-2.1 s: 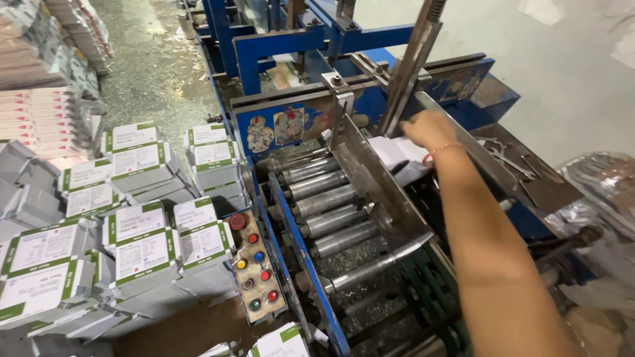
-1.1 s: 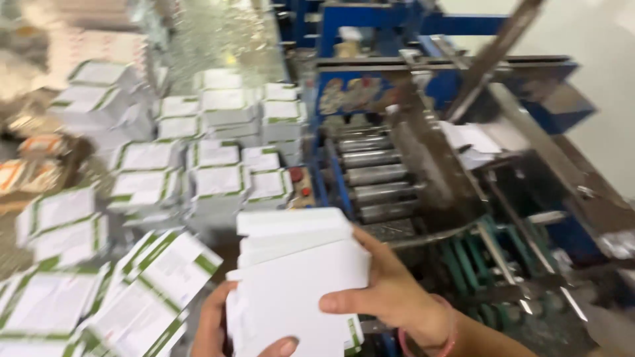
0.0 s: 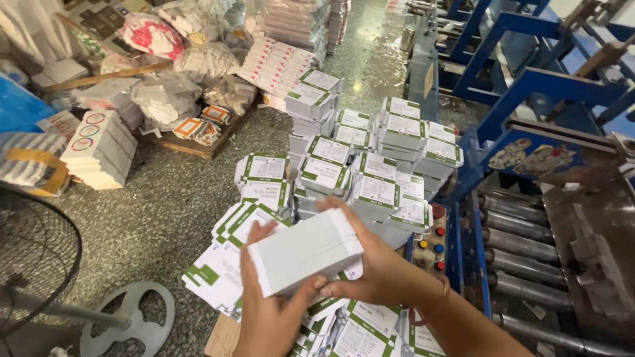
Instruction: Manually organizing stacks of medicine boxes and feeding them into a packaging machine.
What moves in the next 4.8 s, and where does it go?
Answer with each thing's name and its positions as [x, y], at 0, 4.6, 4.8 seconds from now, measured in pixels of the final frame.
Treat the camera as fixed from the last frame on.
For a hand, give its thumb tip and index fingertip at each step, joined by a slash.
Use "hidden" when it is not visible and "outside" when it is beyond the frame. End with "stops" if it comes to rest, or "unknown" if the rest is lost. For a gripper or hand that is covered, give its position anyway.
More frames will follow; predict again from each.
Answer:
stack of flat white and green medicine cartons: [306, 251] outside outside
left hand: [325, 280]/[268, 223] outside/[336, 351] outside/[338, 340]
right hand: [323, 296]/[329, 197] outside [634, 352]/[629, 339]

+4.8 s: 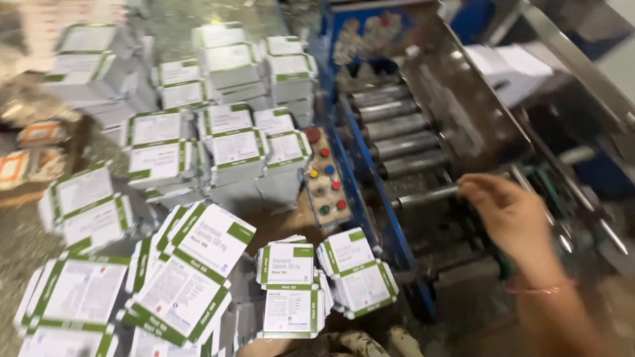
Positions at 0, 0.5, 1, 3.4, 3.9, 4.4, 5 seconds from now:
stack of flat white and green medicine cartons: [290, 290] [290, 290] [290, 290] [290, 290] [290, 290] [290, 290] [291, 304]
left hand: [288, 329]/[270, 307] [364, 338]/[361, 309] outside/[178, 330] unknown
right hand: [470, 190]/[466, 179] [428, 253]/[430, 248] [435, 259]/[434, 254] [224, 318]/[241, 257] [430, 239]/[465, 228] [331, 294]/[348, 266] [309, 311]/[323, 286]

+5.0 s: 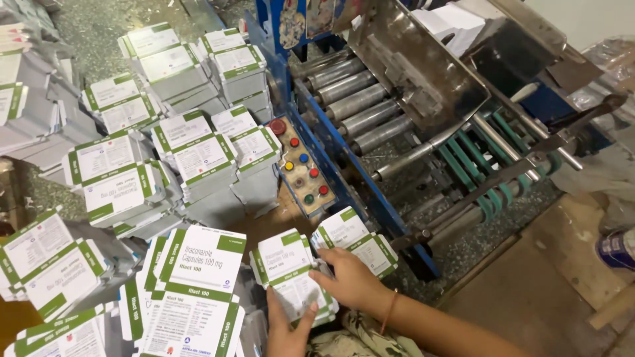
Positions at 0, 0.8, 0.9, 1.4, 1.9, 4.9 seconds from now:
stack of flat white and green medicine cartons: [293, 276] [312, 268] [309, 269] [298, 284] [322, 254] [443, 21]
left hand: [313, 306]/[270, 286] [305, 303]/[283, 277] [301, 300]/[281, 275] [304, 290]/[280, 270] [307, 306]/[276, 274] unknown
right hand: [312, 276]/[319, 252] [324, 278]/[319, 248] [325, 276]/[321, 247] [311, 286]/[303, 263] [336, 274]/[328, 257] [453, 39]/[450, 18]

